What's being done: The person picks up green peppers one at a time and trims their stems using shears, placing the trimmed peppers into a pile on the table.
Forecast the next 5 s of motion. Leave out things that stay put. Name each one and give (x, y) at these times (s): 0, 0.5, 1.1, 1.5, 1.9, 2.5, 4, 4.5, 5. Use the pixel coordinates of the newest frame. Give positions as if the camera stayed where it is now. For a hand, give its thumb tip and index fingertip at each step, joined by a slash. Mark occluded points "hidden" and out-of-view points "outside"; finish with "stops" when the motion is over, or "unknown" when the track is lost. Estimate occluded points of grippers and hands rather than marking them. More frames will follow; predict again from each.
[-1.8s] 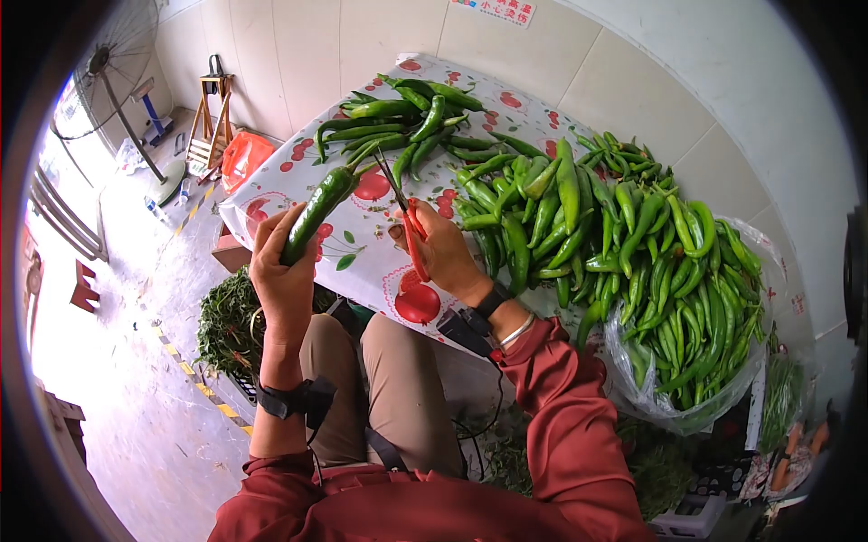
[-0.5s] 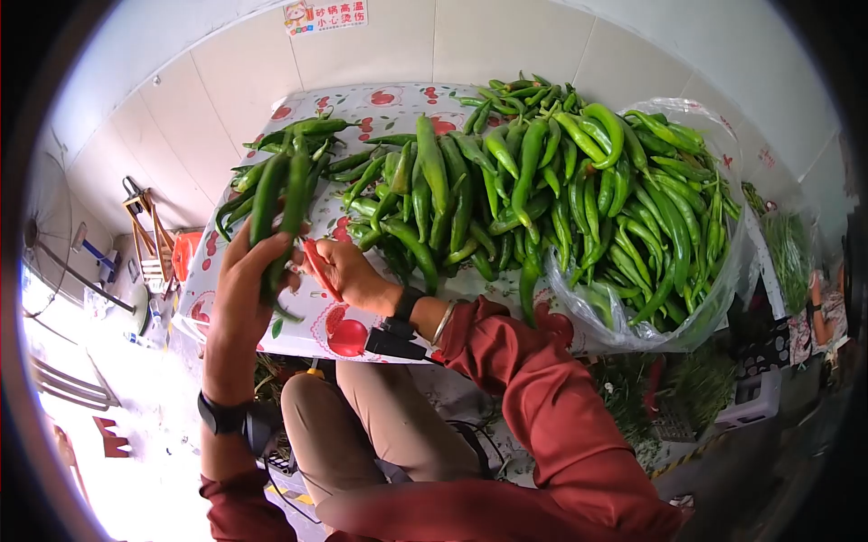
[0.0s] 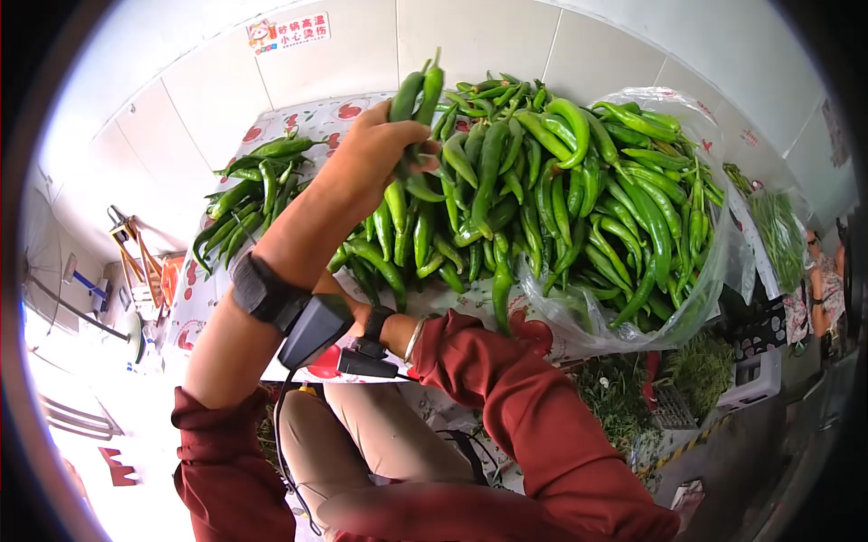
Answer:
red-handled shears: (269, 265) (258, 251) (256, 253) (253, 248) (272, 271) (276, 271) (283, 261) stops
pair of long green peppers: (416, 119) (507, 141) (499, 138) stops
slender dark green pepper: hidden hidden hidden (406, 119) (307, 170) hidden (353, 121) stops
pair of dark green peppers: hidden hidden hidden hidden hidden hidden (255, 275) (251, 276) (270, 253)
left hand: (426, 124)/(429, 119) (507, 147)/(498, 114) (425, 184)/(437, 156) (409, 130)/(404, 115) (285, 126)/(289, 143) (322, 98)/(285, 55) (242, 302)/(233, 288) (233, 289)/(226, 272) (270, 267)/(262, 243)
right hand: (283, 282)/(274, 280) (293, 298)/(285, 299) (290, 310)/(289, 307) (283, 301)/(282, 295) (272, 292)/(281, 294) (271, 292)/(280, 297) (271, 279)/(283, 290) (271, 279)/(284, 291) (272, 277)/(292, 292)

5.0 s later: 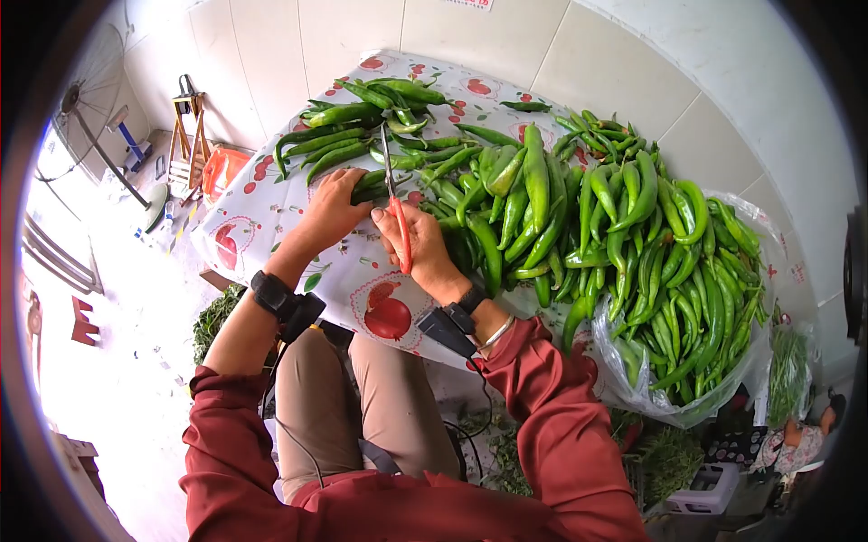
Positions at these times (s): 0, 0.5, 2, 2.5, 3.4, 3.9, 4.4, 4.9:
red-handled shears: (393, 201) (393, 204) (377, 212) (374, 211) (371, 215) (370, 215) (370, 216) (364, 209)
pair of dark green peppers: (370, 187) (317, 182) (296, 207) (301, 189) (309, 186) (312, 189) (278, 154) (533, 135)
left hand: (365, 200)/(364, 172) (325, 205)/(318, 186) (300, 218)/(309, 204) (303, 211)/(297, 186) (296, 207)/(295, 167) (300, 211)/(299, 171) (294, 159)/(296, 133) (568, 150)/(572, 129)
right hand: (378, 212)/(390, 237) (381, 209)/(381, 234) (375, 218)/(370, 250) (359, 231)/(362, 237) (356, 237)/(374, 227) stops

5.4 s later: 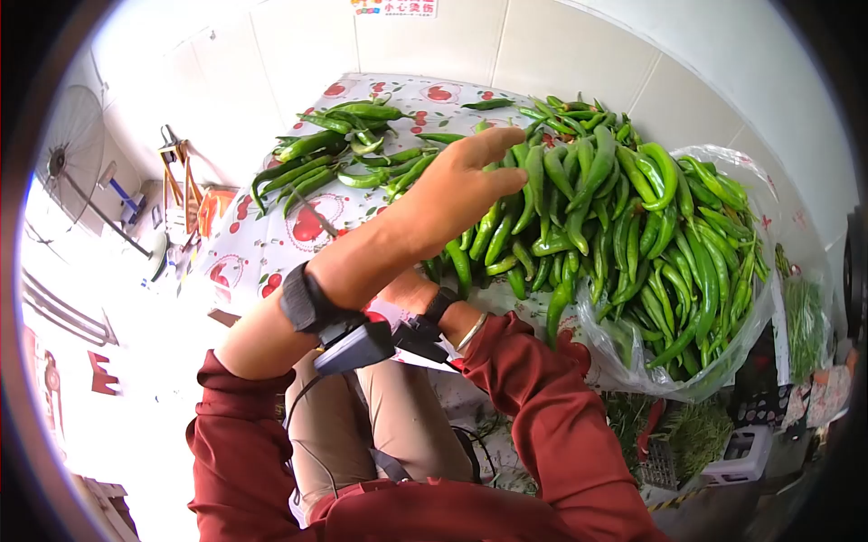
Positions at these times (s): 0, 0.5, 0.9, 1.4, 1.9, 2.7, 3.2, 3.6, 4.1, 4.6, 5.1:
red-handled shears: (325, 226) (352, 221) (352, 221) (352, 223) (354, 221) (336, 231) (336, 232) stops
handful of green peppers: (298, 179) (304, 176) (311, 175) (302, 184) (285, 166) (276, 213) (283, 217) (284, 219) (270, 219) (274, 214) (283, 220)
left hand: (524, 175)/(519, 137) (296, 184)/(293, 162) (308, 191)/(303, 158) (312, 206)/(302, 191) (298, 184)/(283, 162) (277, 214)/(292, 216) (294, 223)/(302, 220) (293, 226)/(300, 223) (281, 231)/(281, 235) (293, 229)/(290, 220) (300, 238)/(294, 234)
right hand: (339, 274)/(336, 239) (340, 239)/(354, 257) (340, 240)/(356, 255) (342, 242)/(351, 253) (344, 238)/(348, 251) (331, 245)/(326, 257) (331, 244)/(327, 258) (334, 242)/(332, 269) (333, 243)/(332, 269) (329, 254)/(324, 264) (330, 248)/(333, 274)

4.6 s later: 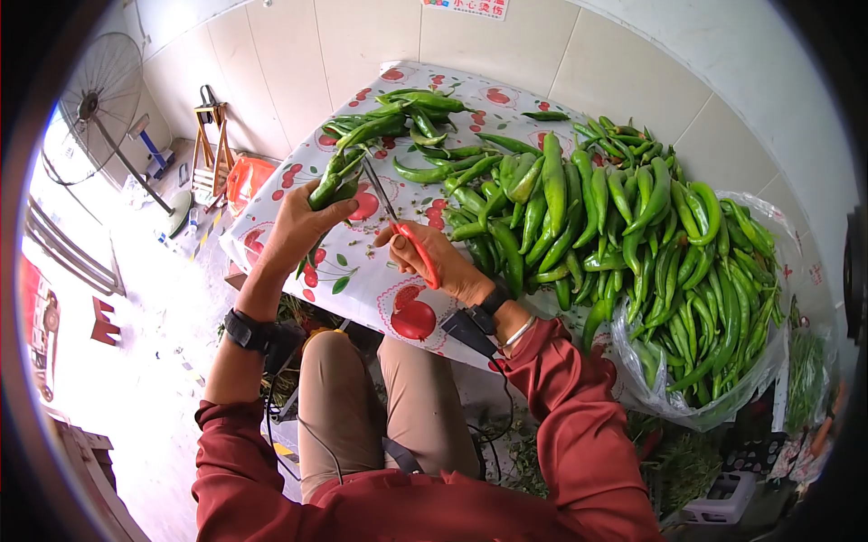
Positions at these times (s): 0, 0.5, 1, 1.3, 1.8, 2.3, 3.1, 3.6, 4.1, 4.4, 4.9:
red-handled shears: (396, 221) (398, 222) (398, 221) (399, 220) (401, 217) (408, 215) (416, 235) (420, 245) (426, 206) (430, 199) (438, 195)
handful of green peppers: (332, 187) (339, 195) (331, 201) (337, 205) (342, 210) (324, 209) (580, 146) (581, 169) (568, 175) stops
left hand: (357, 206)/(351, 196) (361, 215)/(352, 211) (348, 219)/(338, 209) (356, 225)/(342, 215) (362, 231)/(346, 218) (345, 224)/(337, 210) (614, 147)/(604, 150) (582, 178)/(602, 157) (414, 67)/(414, 56) (406, 126)/(387, 93) (443, 100)/(420, 82)
right hand: (394, 237)/(379, 246) (396, 231)/(388, 258) (395, 231)/(382, 250) (397, 228)/(382, 248) (401, 224)/(386, 248) (402, 230)/(398, 250) (406, 221)/(409, 244) (405, 221)/(403, 237) (417, 207)/(404, 237) (425, 201)/(410, 233) (432, 195)/(416, 225)

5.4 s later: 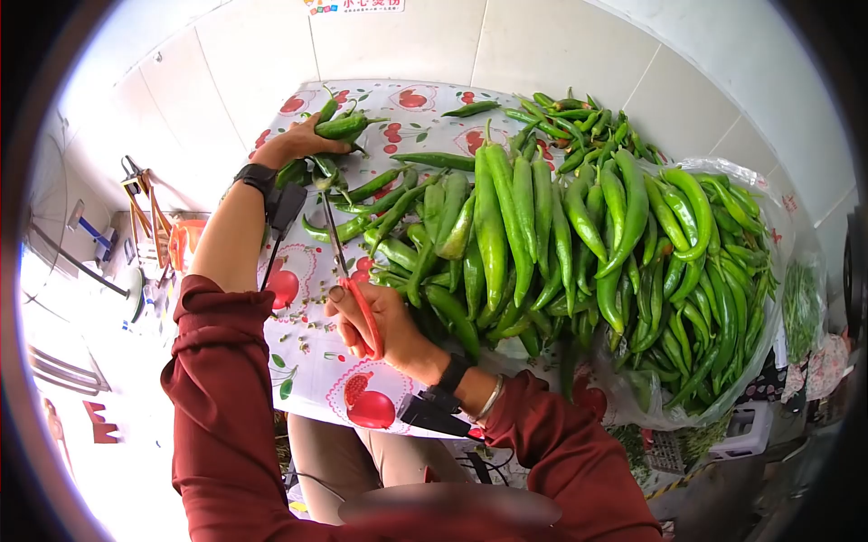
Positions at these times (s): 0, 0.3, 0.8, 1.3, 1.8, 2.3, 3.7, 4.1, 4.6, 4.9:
red-handled shears: (347, 279) (345, 281) (344, 283) (340, 285) (340, 287) (338, 286) (323, 307) (320, 308) (314, 311) (297, 334)
bunch of green peppers: (339, 126) (338, 130) (333, 143) (324, 174) (325, 206) (312, 217) stops
plump green pepper: hidden hidden hidden hidden hidden (244, 256) (244, 256) (254, 251) (242, 271) (194, 331)
left hand: (344, 150)/(319, 117) (342, 155)/(338, 141) (327, 174)/(317, 163) (314, 208)/(304, 189) (300, 223)/(292, 190) (234, 318)/(214, 293) (237, 329)/(210, 301) (243, 294)/(218, 254) (229, 318)/(215, 290) (186, 390)/(163, 365)
right hand: (336, 289)/(335, 318) (332, 295)/(332, 322) (330, 299)/(333, 322) (329, 301)/(333, 323) (329, 301)/(330, 323) (326, 303)/(329, 323) (313, 327)/(322, 337) (312, 325)/(323, 340) (312, 333)/(300, 335) (308, 355)/(297, 365)

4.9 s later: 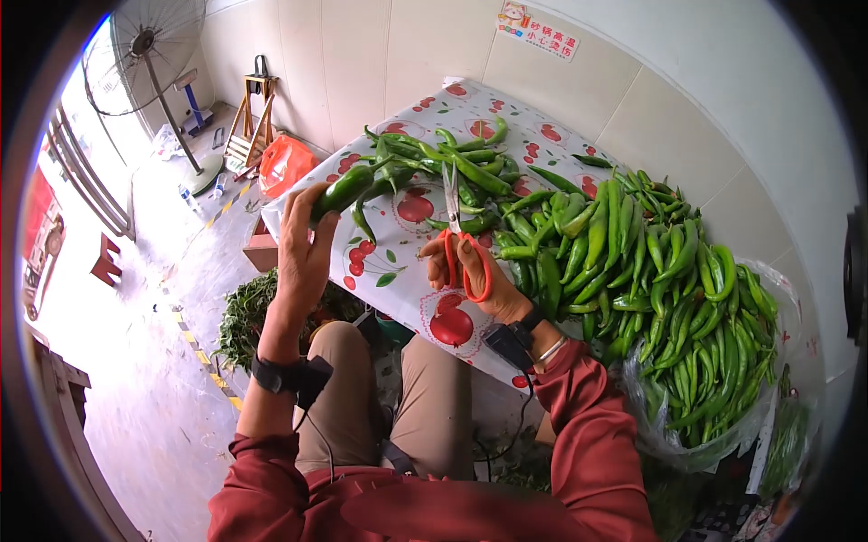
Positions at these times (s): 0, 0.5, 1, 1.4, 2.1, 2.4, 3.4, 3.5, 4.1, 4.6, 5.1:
red-handled shears: (454, 226) (429, 243) (431, 242) (432, 242) (439, 239) (449, 232) (447, 236) stops
plump green pepper: (345, 190) (353, 227) (367, 231) (368, 233) (340, 225) (363, 172) (352, 184) (348, 183) (371, 198) (383, 232) (372, 237)
left hand: (332, 215)/(327, 185) (343, 248)/(343, 226) (361, 254)/(358, 232) (362, 258)/(358, 235) (356, 233)/(352, 212) (354, 177)/(373, 155) (384, 202)/(383, 201) (373, 197)/(368, 194) (382, 205)/(376, 181) (394, 246)/(390, 222) (386, 254)/(386, 234)
right hand: (464, 239)/(427, 254) (450, 264)/(408, 280) (449, 264)/(411, 280) (449, 256)/(411, 279) (448, 252)/(429, 285) (459, 239)/(434, 274) (455, 250)/(420, 264) (452, 254)/(417, 266) (455, 252)/(416, 266) (447, 258)/(420, 273) (442, 259)/(432, 281)

